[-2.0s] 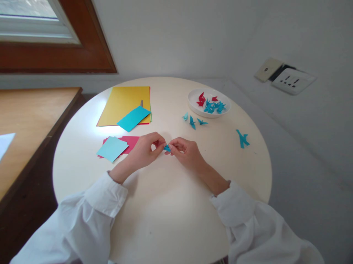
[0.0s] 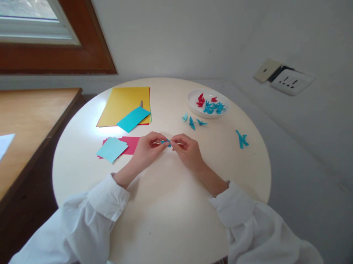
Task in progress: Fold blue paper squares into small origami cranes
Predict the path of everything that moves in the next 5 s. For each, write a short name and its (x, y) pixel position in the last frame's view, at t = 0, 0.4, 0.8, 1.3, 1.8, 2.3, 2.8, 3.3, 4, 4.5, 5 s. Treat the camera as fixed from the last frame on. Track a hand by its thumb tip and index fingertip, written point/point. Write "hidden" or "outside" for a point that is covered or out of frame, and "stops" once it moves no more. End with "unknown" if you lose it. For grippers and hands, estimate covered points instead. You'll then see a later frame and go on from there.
small blue origami crane: (167, 143) (167, 144) (167, 142) (170, 144) (170, 145) (171, 143) (169, 145) (171, 151) (171, 154) (170, 151) (169, 148)
left hand: (169, 144)/(167, 142) (170, 141)/(169, 142) (168, 141)/(169, 142) (171, 142)/(169, 145) (171, 142)/(169, 143) (171, 142)/(169, 143) (171, 143)/(168, 145) (173, 149)/(172, 154) (175, 150)/(173, 156) (173, 147)/(171, 150) (173, 145)/(170, 148)
right hand: (170, 142)/(171, 144) (169, 140)/(172, 142) (168, 142)/(172, 141) (167, 149)/(168, 143) (169, 148)/(169, 144) (168, 149)/(168, 145) (174, 140)/(173, 139) (174, 148)/(169, 143) (174, 150)/(173, 151) (173, 147)/(173, 148) (171, 145)/(173, 145)

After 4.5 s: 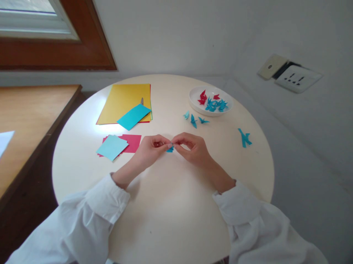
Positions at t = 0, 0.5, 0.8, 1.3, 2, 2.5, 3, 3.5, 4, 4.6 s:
small blue origami crane: (170, 149) (170, 146) (170, 146) (167, 145) (166, 144) (163, 145) (162, 144) (161, 142) (164, 142) (165, 144)
left hand: (174, 145)/(171, 148) (173, 143)/(170, 146) (171, 143)/(170, 144) (167, 143)/(170, 146) (166, 143)/(169, 145) (167, 142)/(170, 143) (169, 143)/(171, 144) (169, 141)/(168, 142) stops

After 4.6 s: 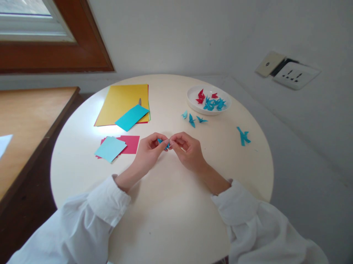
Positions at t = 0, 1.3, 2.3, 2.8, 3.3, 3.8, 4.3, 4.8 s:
small blue origami crane: (164, 144) (167, 138) (169, 137) stops
left hand: (170, 141)/(168, 143) (171, 140)/(166, 134) (169, 137)/(167, 139) (170, 138)/(169, 141) (167, 139)/(169, 140) (165, 136)/(167, 139) (163, 134)/(164, 138) (164, 135)/(163, 139)
right hand: (169, 142)/(172, 144) (172, 138)/(172, 138) (171, 140)/(169, 138) (172, 142)/(171, 140) (166, 144)/(172, 139) (173, 139)/(173, 141) (177, 132)/(178, 137) (175, 133)/(175, 137)

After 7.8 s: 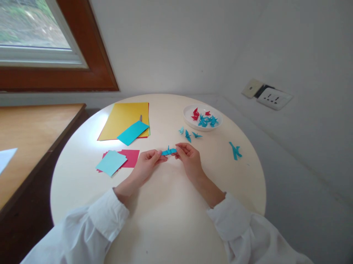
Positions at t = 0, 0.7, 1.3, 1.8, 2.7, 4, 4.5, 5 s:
small blue origami crane: (169, 152) (198, 139) stops
blue paper sheet: (133, 133) (133, 133) (133, 133) (136, 129) (169, 157) (173, 168) stops
left hand: (164, 150)/(163, 159) (159, 150)/(147, 159) (143, 136)/(140, 142) (138, 139)/(133, 128) (166, 167)/(163, 154) (154, 194)/(164, 178) (155, 194)/(162, 181) (155, 195)/(159, 182)
right hand: (175, 147)/(177, 146) (203, 137)/(202, 137) (209, 137)/(206, 137) (209, 137)/(206, 136) (174, 167)/(167, 162) (174, 173)/(176, 179) (173, 171)/(175, 175) (174, 170)/(175, 174)

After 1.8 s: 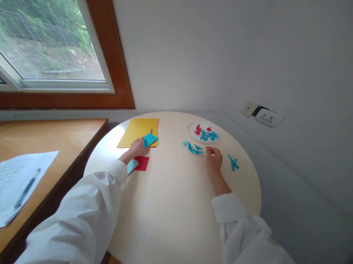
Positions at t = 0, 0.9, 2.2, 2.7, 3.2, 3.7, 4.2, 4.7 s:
blue paper sheet: (148, 140) (174, 163) (177, 172) stops
left hand: (149, 148)/(145, 139) (171, 171)/(169, 161) (161, 191)/(169, 179) (161, 192)/(167, 183) (162, 193)/(165, 183) (173, 213)/(177, 191) stops
right hand: (209, 149)/(206, 148) (178, 171)/(172, 167) (178, 176)/(179, 182) (177, 175)/(179, 179) stops

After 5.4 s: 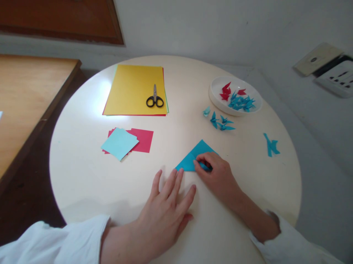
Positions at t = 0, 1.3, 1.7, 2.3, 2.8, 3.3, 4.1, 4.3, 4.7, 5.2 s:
blue paper sheet: (196, 157) (196, 157) (196, 157) (197, 158) (201, 159) (202, 162) (202, 162) (202, 161) (201, 168) (202, 172)
left hand: (192, 214)/(195, 188) (192, 213)/(193, 188) (192, 205)/(190, 178) (199, 196)/(192, 169) (197, 193)/(198, 172) (193, 194)/(191, 172) (192, 201)/(191, 175) (192, 201)/(191, 176) (192, 195)/(192, 177) (195, 186)/(195, 177)
right hand: (197, 161)/(197, 166) (196, 161)/(188, 157) (195, 161)/(188, 157) (194, 162)/(187, 156) (214, 166)/(205, 157) (203, 184)/(193, 172) (196, 187)/(190, 174) (205, 186)/(195, 175) (211, 187)/(203, 172) (204, 188)/(202, 182)

